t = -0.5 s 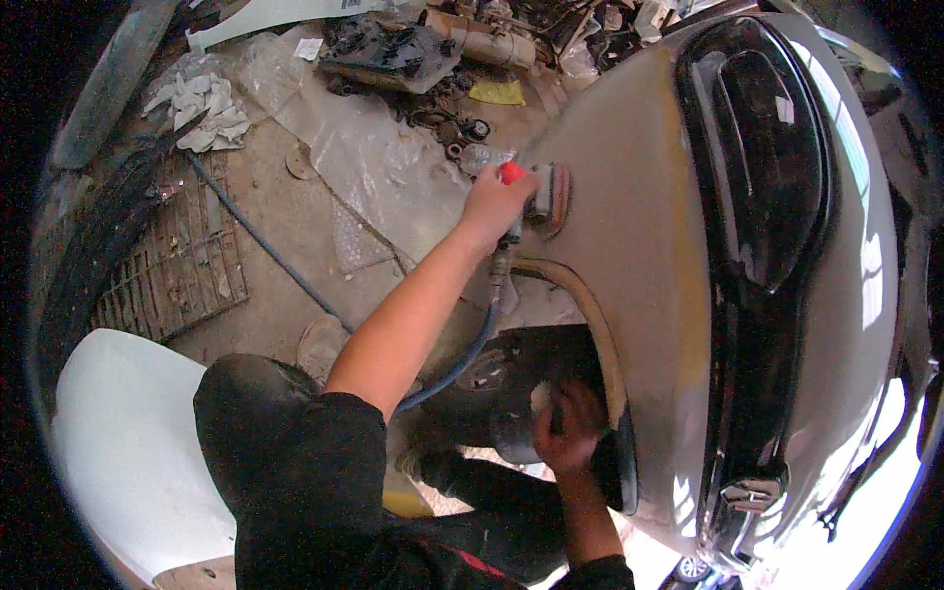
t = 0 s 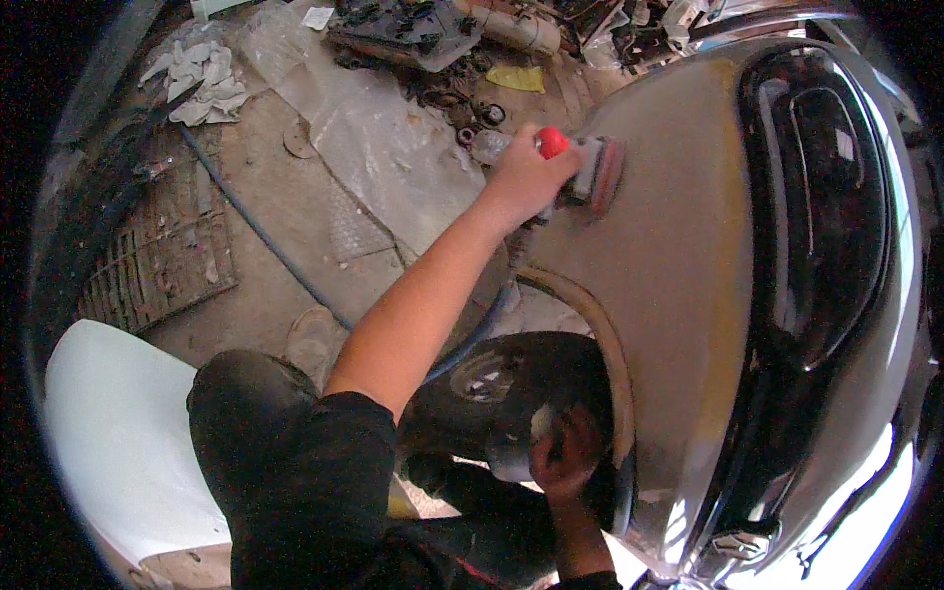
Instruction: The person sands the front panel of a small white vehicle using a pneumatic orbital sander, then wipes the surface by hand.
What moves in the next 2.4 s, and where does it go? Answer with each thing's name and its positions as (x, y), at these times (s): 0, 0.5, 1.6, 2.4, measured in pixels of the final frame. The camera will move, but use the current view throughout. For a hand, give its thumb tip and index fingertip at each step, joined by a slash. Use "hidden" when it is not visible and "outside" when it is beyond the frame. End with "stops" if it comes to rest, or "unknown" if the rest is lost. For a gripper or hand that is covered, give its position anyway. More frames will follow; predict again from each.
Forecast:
pneumatic orbital sander with red knob and air hose: (584, 171) (585, 171) (655, 112) (648, 114)
left hand: (582, 156)/(547, 142) (585, 151)/(557, 139) (657, 93)/(615, 73) (648, 95)/(611, 78)

